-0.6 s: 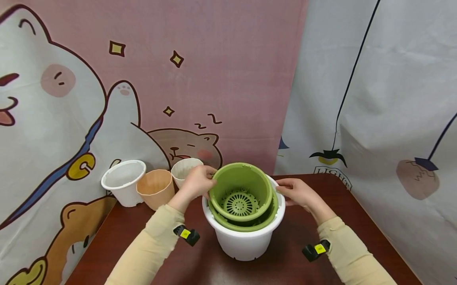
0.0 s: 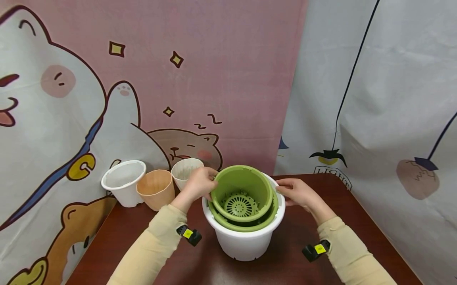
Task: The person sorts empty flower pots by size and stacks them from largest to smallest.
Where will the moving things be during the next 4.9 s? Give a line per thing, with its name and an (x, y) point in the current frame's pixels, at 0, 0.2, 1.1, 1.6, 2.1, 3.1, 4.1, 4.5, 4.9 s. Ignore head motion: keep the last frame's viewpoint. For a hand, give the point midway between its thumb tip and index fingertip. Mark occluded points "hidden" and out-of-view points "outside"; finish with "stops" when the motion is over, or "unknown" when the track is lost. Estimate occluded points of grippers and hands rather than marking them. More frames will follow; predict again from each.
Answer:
left hand: (223, 182) (224, 183) (226, 184) (225, 184) (225, 183) (220, 180) (211, 182) (200, 184) (187, 187)

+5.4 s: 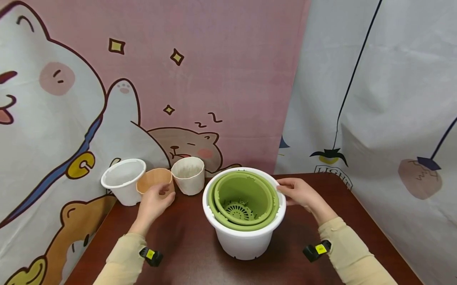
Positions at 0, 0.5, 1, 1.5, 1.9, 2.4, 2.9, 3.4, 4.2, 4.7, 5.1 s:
medium white rimmed flower pot: (125, 181) (125, 181) (125, 181) (125, 181) (125, 181) (125, 181) (125, 181) (124, 178) (119, 190) (117, 194) (116, 196)
left hand: (177, 189) (167, 190) (154, 193) (143, 192) (136, 190) (135, 188) (135, 188) (135, 193) (127, 198) (126, 202) (126, 202)

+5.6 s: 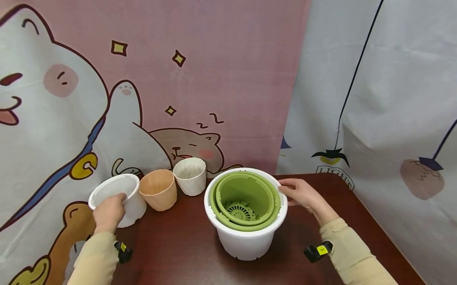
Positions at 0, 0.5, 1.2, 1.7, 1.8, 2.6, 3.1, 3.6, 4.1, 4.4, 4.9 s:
medium white rimmed flower pot: (119, 199) (117, 197) (107, 188) (103, 181) (103, 178) (117, 164) (136, 155) (151, 149) (174, 147) (186, 145) (203, 145)
left hand: (126, 205) (122, 201) (111, 193) (106, 185) (106, 184) (118, 172) (133, 167) (148, 161) (169, 160) (180, 160) (198, 161)

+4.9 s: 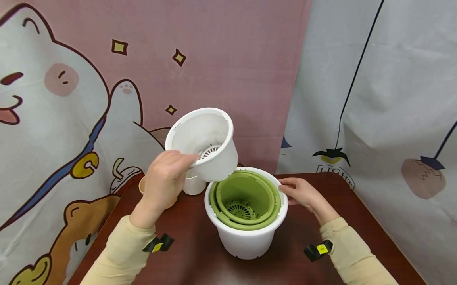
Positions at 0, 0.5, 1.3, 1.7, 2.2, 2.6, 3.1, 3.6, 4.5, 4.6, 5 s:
medium white rimmed flower pot: (203, 144) (221, 148) (241, 159) (247, 165) (248, 174) (249, 180) (249, 185) (248, 185) (245, 189) stops
left hand: (198, 160) (214, 165) (232, 173) (235, 178) (239, 184) (239, 189) (241, 197) (239, 197) (238, 202) (238, 202) (239, 206)

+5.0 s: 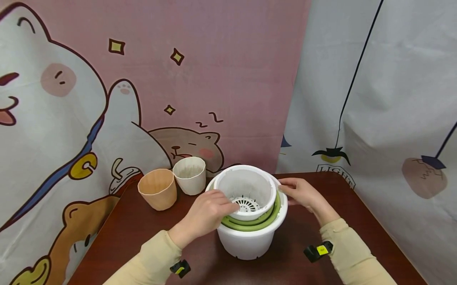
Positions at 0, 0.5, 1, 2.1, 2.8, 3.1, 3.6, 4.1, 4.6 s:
left hand: (238, 207) (240, 210) (240, 212) (213, 194) (188, 192) (179, 192) (168, 190) stops

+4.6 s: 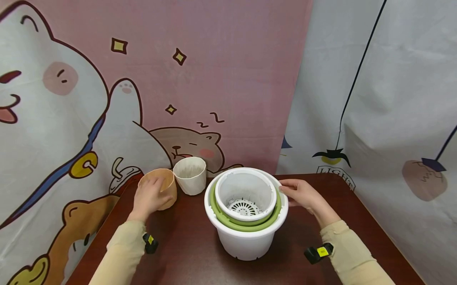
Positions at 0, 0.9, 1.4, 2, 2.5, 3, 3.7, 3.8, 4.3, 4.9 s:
small orange flower pot: (160, 188) (160, 188) (159, 187) (159, 187) (158, 188) (156, 190) (152, 185) (152, 184) (150, 178) (158, 172)
left hand: (172, 188) (171, 189) (171, 190) (170, 192) (168, 194) (165, 197) (158, 193) (158, 192) (157, 188) (165, 182)

